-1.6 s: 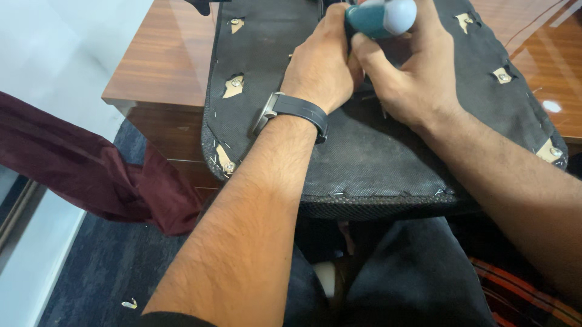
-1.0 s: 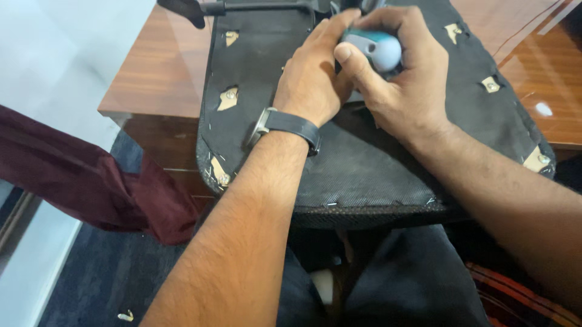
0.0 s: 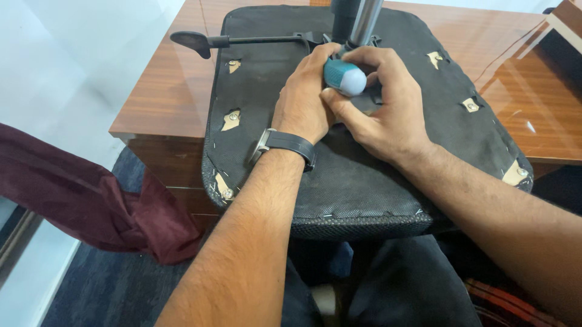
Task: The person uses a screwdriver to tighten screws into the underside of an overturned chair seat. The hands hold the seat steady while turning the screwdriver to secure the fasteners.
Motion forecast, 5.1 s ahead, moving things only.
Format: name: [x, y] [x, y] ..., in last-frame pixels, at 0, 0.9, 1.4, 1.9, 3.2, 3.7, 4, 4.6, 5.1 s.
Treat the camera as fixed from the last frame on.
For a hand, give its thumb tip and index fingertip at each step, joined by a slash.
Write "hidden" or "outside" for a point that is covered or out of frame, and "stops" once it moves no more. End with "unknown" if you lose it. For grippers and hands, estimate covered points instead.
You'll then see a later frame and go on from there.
teal and grey screwdriver: [342, 75] [348, 80] [355, 82] [355, 80] [353, 68] [359, 59] [360, 61] [365, 53] [353, 50]
left hand: [345, 93]/[336, 48] [338, 92]/[342, 45] [336, 96]/[341, 49] [336, 98]/[343, 54] [341, 84]/[334, 36] [352, 76]/[339, 36] [349, 78]/[348, 44] [355, 74]/[339, 35] [349, 77]/[326, 30]
right hand: [328, 94]/[349, 54] [336, 101]/[350, 59] [343, 88]/[360, 61] [352, 79]/[363, 63] [343, 87]/[358, 52] [352, 77]/[373, 44] [353, 84]/[371, 46] [357, 73]/[380, 39] [352, 73]/[374, 31]

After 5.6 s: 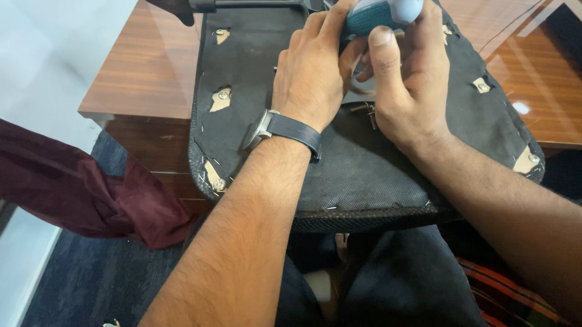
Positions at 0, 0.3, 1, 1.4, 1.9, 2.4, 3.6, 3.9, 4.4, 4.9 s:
teal and grey screwdriver: [376, 15] [373, 19] [377, 16] [378, 16] [378, 20] [376, 13] [381, 17] [376, 19] [369, 28] [374, 24]
left hand: [365, 41]/outside [365, 44]/[353, 4] [363, 48]/outside [365, 46]/[342, 3] [365, 54]/outside [378, 42]/outside [375, 48]/outside [367, 45]/outside [355, 56]/[343, 14] [358, 55]/outside
right hand: [377, 42]/[391, 11] [368, 47]/[394, 1] [370, 45]/[396, 2] [378, 39]/outside [379, 39]/[401, 1] [382, 35]/[404, 6] [383, 33]/[392, 11] [382, 48]/[394, 7] [370, 50]/[385, 12] [370, 48]/[384, 9]

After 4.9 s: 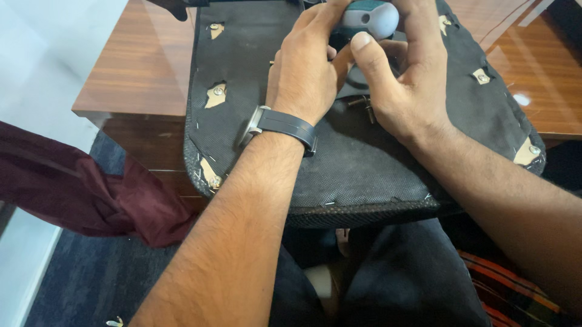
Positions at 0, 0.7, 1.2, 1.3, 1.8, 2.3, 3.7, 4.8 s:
left hand: [351, 50]/outside [367, 40]/outside [369, 38]/outside [369, 39]/outside [362, 35]/outside [358, 44]/outside [363, 40]/outside [370, 39]/outside
right hand: [362, 42]/[375, 2] [369, 33]/[387, 1] [376, 30]/[389, 3] [377, 31]/[390, 2] [376, 27]/[389, 1] [368, 42]/[388, 7] [372, 36]/[391, 1] [390, 26]/[400, 1]

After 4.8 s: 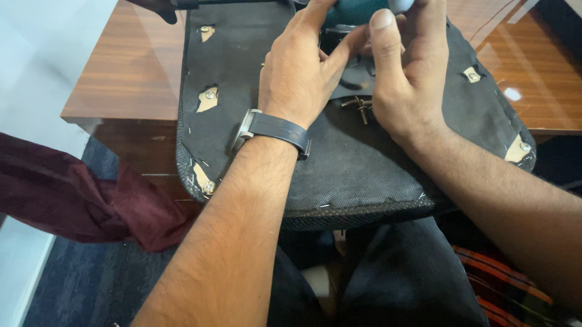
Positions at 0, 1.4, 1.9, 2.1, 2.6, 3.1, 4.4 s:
left hand: [361, 36]/outside [357, 46]/outside [361, 37]/outside [345, 51]/outside [356, 40]/outside [360, 36]/outside [363, 35]/[344, 2]
right hand: [380, 24]/outside [361, 44]/[376, 7] [369, 33]/[379, 6] [349, 43]/[375, 3] [356, 42]/outside [375, 29]/outside [374, 26]/outside

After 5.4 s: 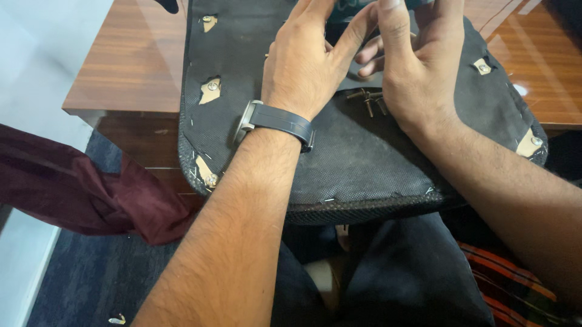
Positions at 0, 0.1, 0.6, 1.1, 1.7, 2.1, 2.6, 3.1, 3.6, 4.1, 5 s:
teal and grey screwdriver: [349, 7] [349, 8] [355, 9] [352, 6] [354, 5] [363, 8] [362, 6] [371, 7] [364, 8] [359, 9] outside
left hand: [374, 22]/outside [372, 27]/outside [370, 32]/outside [368, 25]/outside [367, 23]/outside [361, 38]/outside [363, 31]/outside [364, 36]/outside [363, 34]/outside [348, 35]/outside [367, 20]/outside
right hand: [394, 11]/outside [398, 10]/[397, 0] [399, 8]/outside [389, 22]/outside [387, 17]/outside [379, 26]/outside [391, 17]/outside [384, 22]/outside [379, 27]/outside [381, 25]/outside [386, 17]/outside

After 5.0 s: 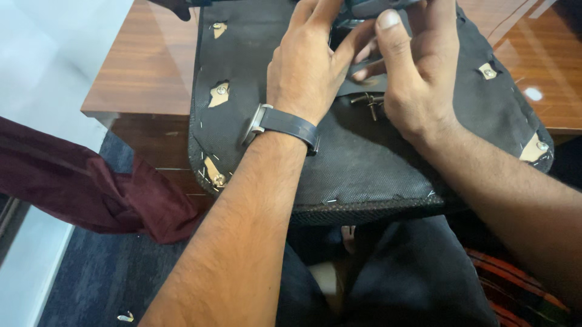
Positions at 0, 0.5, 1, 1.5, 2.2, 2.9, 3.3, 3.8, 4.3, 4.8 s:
teal and grey screwdriver: [373, 6] outside [370, 2] [371, 7] [362, 20] [363, 27] [364, 12] [361, 18] [353, 16] [356, 24]
left hand: [371, 27]/outside [368, 27]/outside [370, 32]/outside [359, 36]/outside [358, 51]/outside [359, 51]/[348, 1] [360, 41]/outside [359, 47]/[339, 1] [352, 42]/outside [354, 44]/outside
right hand: [388, 24]/outside [378, 28]/outside [380, 24]/outside [373, 28]/outside [359, 48]/[374, 6] [352, 36]/[366, 5] [370, 33]/outside [360, 36]/outside [351, 37]/[378, 1] [356, 39]/[380, 8]

